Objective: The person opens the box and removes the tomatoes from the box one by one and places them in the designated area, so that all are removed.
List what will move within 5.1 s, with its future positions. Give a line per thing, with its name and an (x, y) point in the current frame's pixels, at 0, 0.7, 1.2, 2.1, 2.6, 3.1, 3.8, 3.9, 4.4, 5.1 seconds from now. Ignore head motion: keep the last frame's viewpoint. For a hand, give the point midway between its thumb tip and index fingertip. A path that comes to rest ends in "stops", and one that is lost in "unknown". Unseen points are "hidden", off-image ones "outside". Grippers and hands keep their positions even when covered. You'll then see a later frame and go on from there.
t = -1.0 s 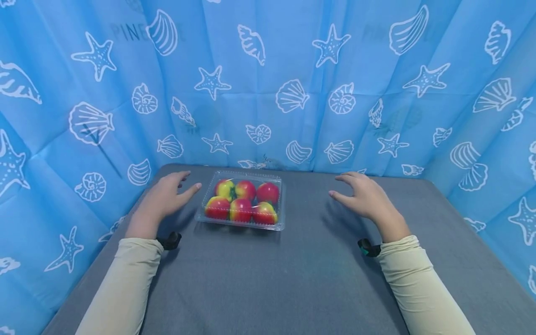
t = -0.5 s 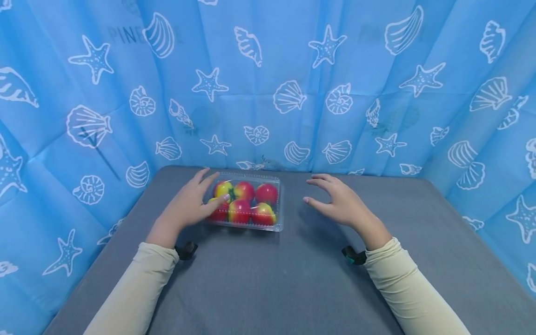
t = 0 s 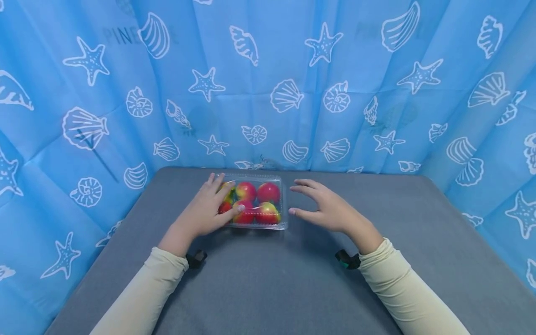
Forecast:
clear plastic clamshell box: (245, 202) (261, 207) (261, 206) (261, 207) stops
red and yellow tomato: (267, 214) (284, 216) (284, 216) (286, 217) (286, 217) (286, 217) (288, 217) stops
red and yellow tomato: (268, 193) (281, 195) (281, 195) (282, 196) stops
left hand: (243, 196) (262, 209) (262, 208) (227, 188) (226, 193) (227, 195) (229, 198) (229, 198) (229, 201) (229, 205)
right hand: (295, 201) (291, 212) (291, 209) (307, 189) (307, 193) (306, 194) (308, 193) (308, 194) (309, 197) (308, 200)

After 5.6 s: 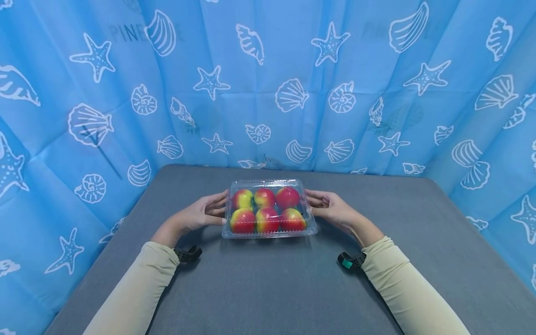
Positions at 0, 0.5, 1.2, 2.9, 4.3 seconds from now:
right hand: (311, 201) (311, 200) (311, 201) (305, 207) (305, 210)

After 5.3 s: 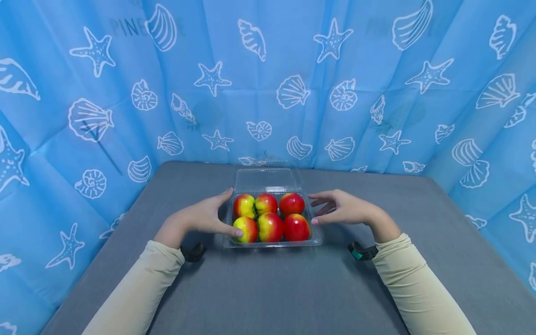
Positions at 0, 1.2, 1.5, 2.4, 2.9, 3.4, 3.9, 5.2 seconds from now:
red and yellow tomato: (296, 228) (297, 228) (297, 228) (296, 228) (296, 228) (297, 227) (297, 223) (317, 193)
right hand: (316, 210) (309, 205) (306, 210) (301, 223) (301, 226) (301, 224) (304, 218) (326, 190)

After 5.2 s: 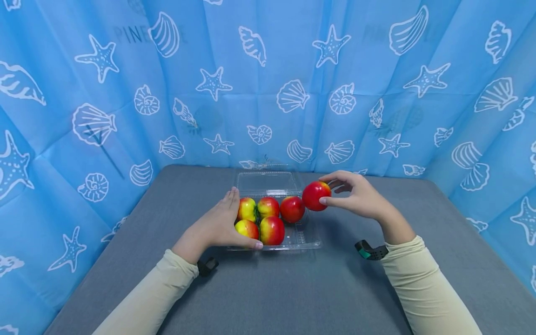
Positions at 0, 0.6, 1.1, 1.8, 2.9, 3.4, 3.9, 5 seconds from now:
red and yellow tomato: (317, 195) (323, 188) (327, 185) (329, 185) (331, 188) (333, 190) (334, 192) (331, 197)
right hand: (326, 193) (332, 184) (336, 182) (337, 182) (338, 185) (340, 187) (341, 189) (338, 192)

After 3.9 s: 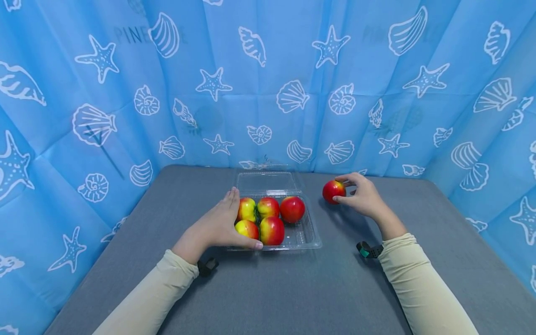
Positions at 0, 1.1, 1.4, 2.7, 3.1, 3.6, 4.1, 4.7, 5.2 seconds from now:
red and yellow tomato: (334, 192) (331, 197) (330, 198) (318, 203) stops
right hand: (340, 189) (338, 192) (337, 192) (334, 191) (334, 190) (333, 189) (327, 189) (314, 197) (306, 203)

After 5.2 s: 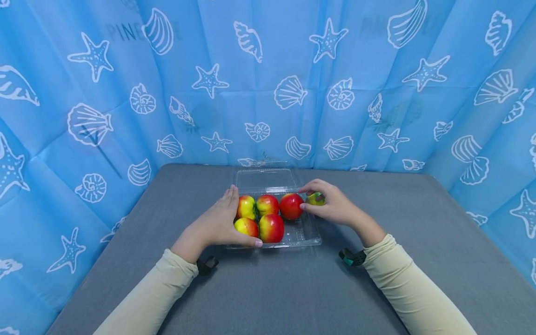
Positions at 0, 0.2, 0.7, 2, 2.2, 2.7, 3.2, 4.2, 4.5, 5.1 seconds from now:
red and yellow tomato: (291, 207) (291, 207) (291, 207) (293, 213) (292, 213) (293, 214) (293, 213) (300, 202) (310, 191) (323, 185)
right hand: (305, 201) (304, 202) (302, 203) (300, 210) (298, 212) (295, 216) (295, 215) (303, 202) (314, 192) (326, 185)

